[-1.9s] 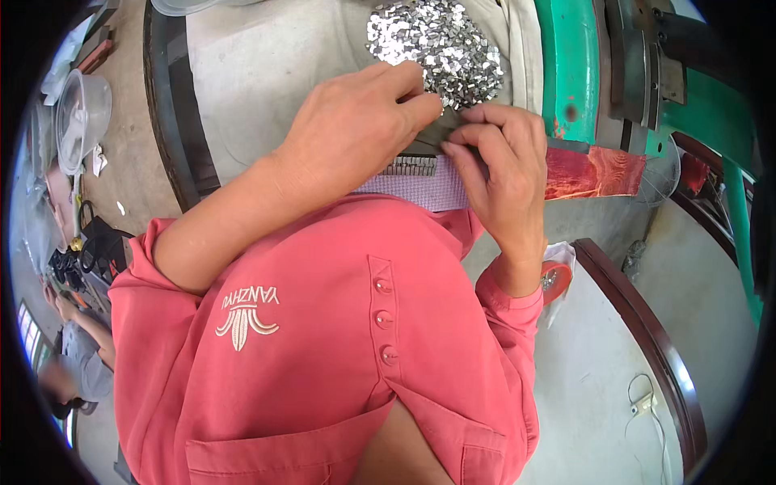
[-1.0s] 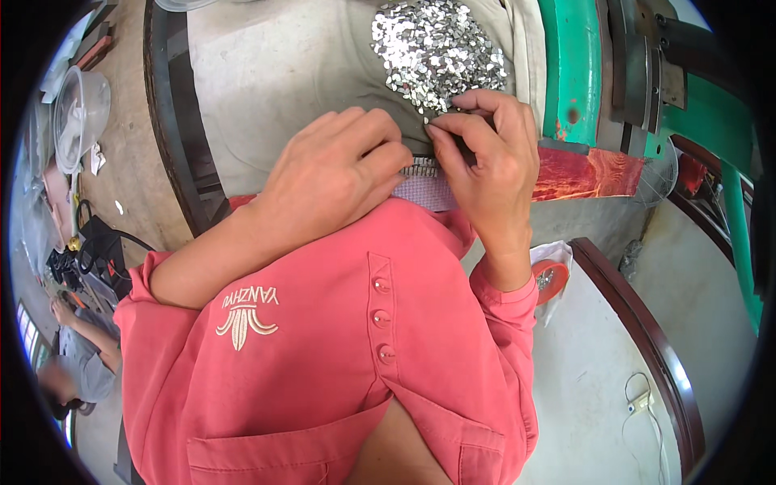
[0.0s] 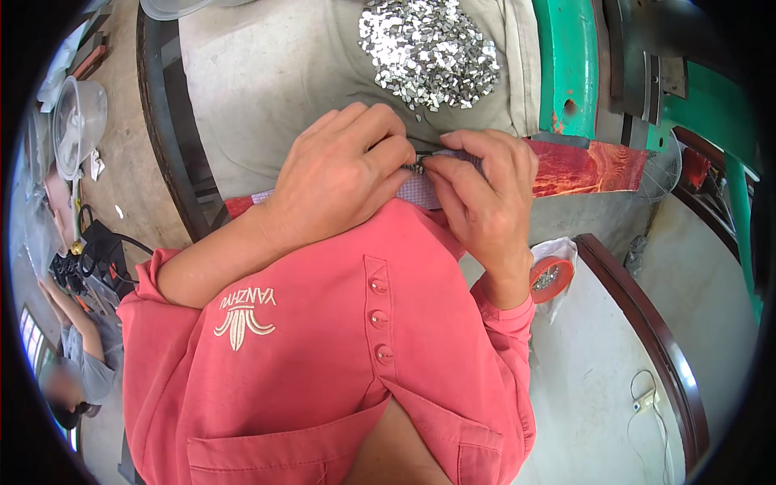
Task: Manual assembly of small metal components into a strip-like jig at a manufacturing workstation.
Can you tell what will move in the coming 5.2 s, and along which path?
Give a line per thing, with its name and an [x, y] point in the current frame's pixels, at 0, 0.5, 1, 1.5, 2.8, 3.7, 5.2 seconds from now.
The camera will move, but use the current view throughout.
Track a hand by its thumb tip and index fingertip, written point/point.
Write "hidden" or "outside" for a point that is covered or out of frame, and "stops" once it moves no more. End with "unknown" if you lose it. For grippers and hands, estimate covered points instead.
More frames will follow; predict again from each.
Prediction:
slotted metal strip jig: [412, 166] [394, 164] [371, 166] [367, 167] [356, 154] [355, 155] [359, 161]
left hand: [396, 177]/[400, 159] [382, 184]/[387, 151] [315, 188]/[315, 160] [312, 187]/[313, 157] [302, 174]/[295, 146] [302, 172]/[297, 148] [308, 183]/[305, 157]
right hand: [437, 175]/[436, 164] [431, 179]/[428, 166] [438, 184]/[441, 158] [436, 183]/[437, 163] [412, 180]/[414, 170] [416, 176]/[416, 169] [409, 184]/[412, 159]

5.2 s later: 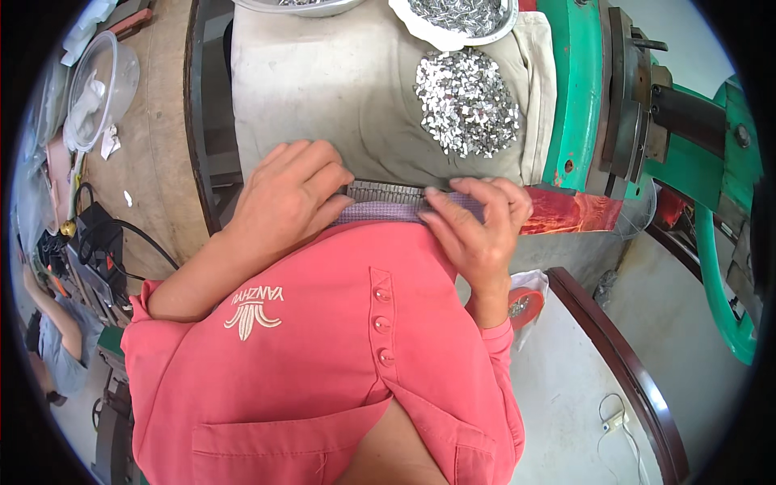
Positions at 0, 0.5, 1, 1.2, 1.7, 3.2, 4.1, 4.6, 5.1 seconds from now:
slotted metal strip jig: [390, 193] [405, 199] [405, 199] [405, 199] [405, 199] [405, 199] [405, 199] [392, 195] [384, 194]
left hand: [335, 205]/[339, 181] [353, 208]/[372, 184] [361, 206]/[394, 175] [392, 198]/[423, 162] [471, 6]/outside outside [407, 45]/[416, 22] [350, 208]/[361, 178] [335, 204]/[342, 174]
right hand: [425, 216]/[434, 196] [485, 84]/[490, 68] [424, 15]/[413, 2] [429, 18]/[421, 11] outside outside [491, 19]/[485, 29] [405, 166]/[412, 160] [402, 175]/[407, 169]

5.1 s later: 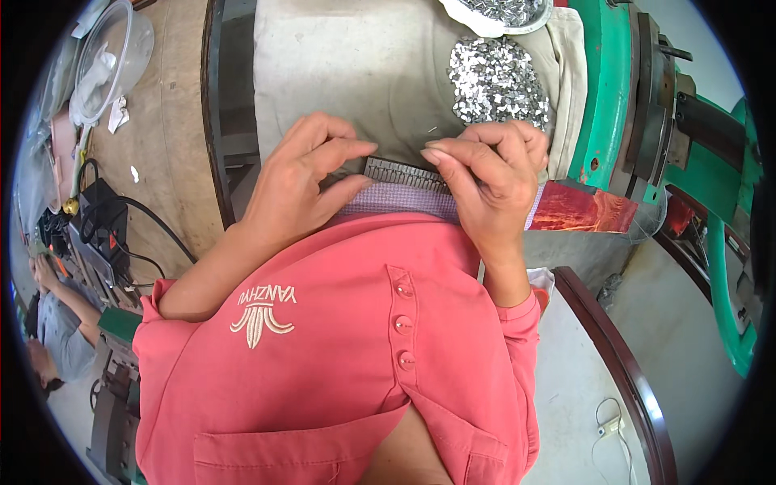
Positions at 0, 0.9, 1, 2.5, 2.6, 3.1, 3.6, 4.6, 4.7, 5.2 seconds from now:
slotted metal strip jig: [410, 176] [388, 174] [388, 174] [394, 174] [396, 173] [406, 174] stops
right hand: [429, 158]/[435, 151] [383, 161]/[390, 150] [384, 161]/[391, 150] [398, 166]/[409, 157] [400, 166]/[411, 157] [428, 173]/[438, 163] [448, 179]/[453, 171] [461, 184]/[470, 175] [465, 185]/[474, 177] [441, 173]/[444, 164]

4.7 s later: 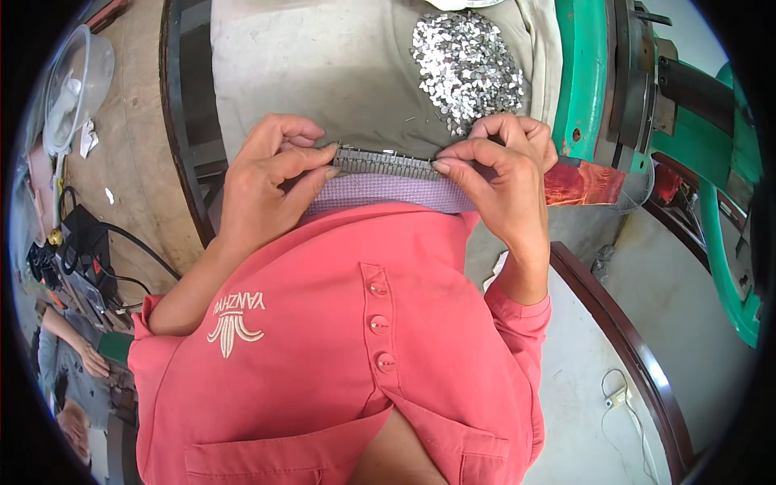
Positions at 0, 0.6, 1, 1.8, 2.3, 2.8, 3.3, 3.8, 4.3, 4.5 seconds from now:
slotted metal strip jig: [387, 164] [384, 163] [367, 162] [370, 163] [370, 163] [366, 163] [368, 163] [384, 163] [361, 163] [388, 164]
right hand: [442, 168]/[450, 158] [414, 158]/[417, 148] [377, 152]/[383, 146] [385, 156]/[392, 148] [379, 158]/[390, 147] [371, 156]/[390, 147] [381, 154]/[394, 145] [402, 144]/[404, 127] [362, 147]/[365, 137] [426, 133]/[430, 123]

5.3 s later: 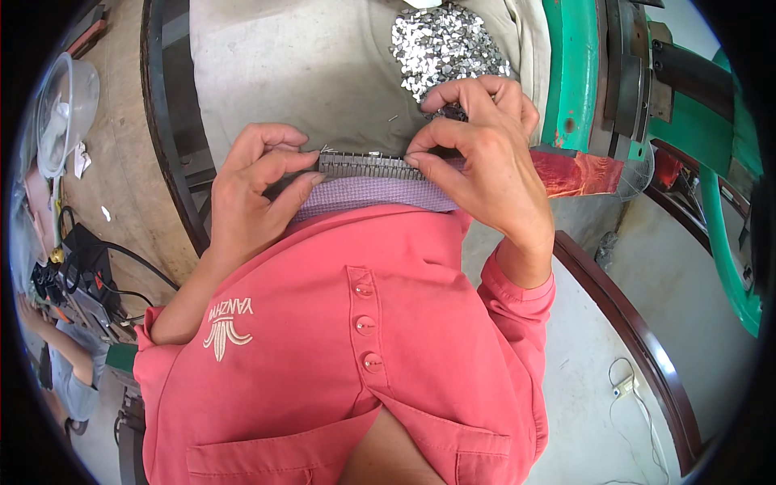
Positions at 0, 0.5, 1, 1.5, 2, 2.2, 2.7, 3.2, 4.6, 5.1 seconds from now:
slotted metal strip jig: [372, 166] [382, 166] [379, 166] [379, 166] [379, 166] [379, 166] [345, 169] [384, 167] stops
flat dark gray metal plate: hidden hidden hidden hidden hidden hidden hidden [548, 154] [539, 170] [539, 175]
left hand: [309, 180]/[309, 156] [310, 178]/[319, 151] [315, 157]/[325, 139] [323, 142]/[319, 131] [300, 144]/[305, 125] [298, 166]/[297, 151] [308, 177]/[301, 161] [316, 183]/[319, 154] [318, 183]/[315, 166] [315, 183]/[313, 163]
right hand: [422, 158]/[426, 151] [405, 122]/[406, 111] [407, 124]/[410, 117] [412, 123]/[416, 117] [374, 127]/[379, 117] [355, 145]/[357, 137] [353, 151]/[355, 142] [518, 172]/[526, 162] [529, 178]/[544, 164] [513, 186]/[529, 180]

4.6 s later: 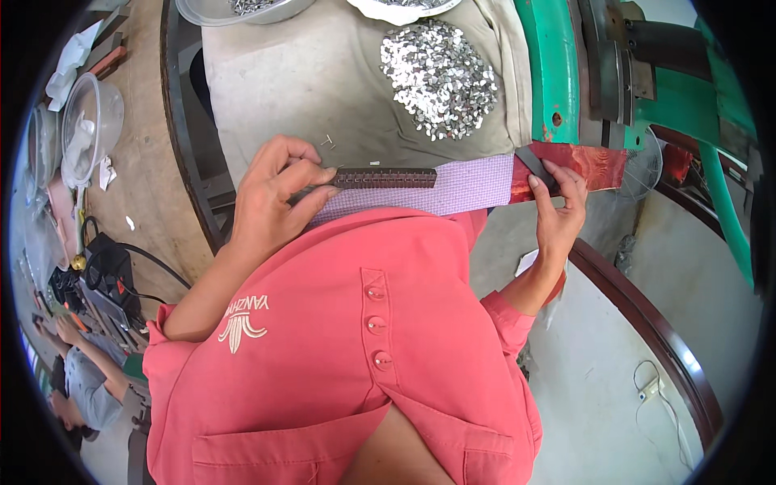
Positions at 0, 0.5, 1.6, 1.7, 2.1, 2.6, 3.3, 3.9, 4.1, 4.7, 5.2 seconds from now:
flat dark gray metal plate: [536, 169] [530, 169] [530, 169] [530, 169] [530, 169] [530, 169] [532, 168] [533, 169] [533, 169] [449, 173] [364, 176]
left hand: [326, 195]/[323, 178] [324, 194]/[320, 176] [330, 195]/[325, 175] [331, 195]/[324, 178] [330, 194]/[324, 174] [329, 195]/[323, 175] [325, 197]/[325, 178] [323, 196]/[323, 178] [323, 197]/[320, 177] [324, 176]/[308, 176] [331, 177]/[310, 180]
right hand: [531, 180]/[544, 164] [512, 186]/[526, 178] [401, 128]/[404, 124] [399, 127]/[399, 122] [414, 134]/[416, 124] [412, 183]/[411, 173] [522, 182]/[537, 165] [526, 185]/[541, 163] [529, 181]/[544, 164] [468, 193]/[478, 169] [400, 189]/[395, 164]

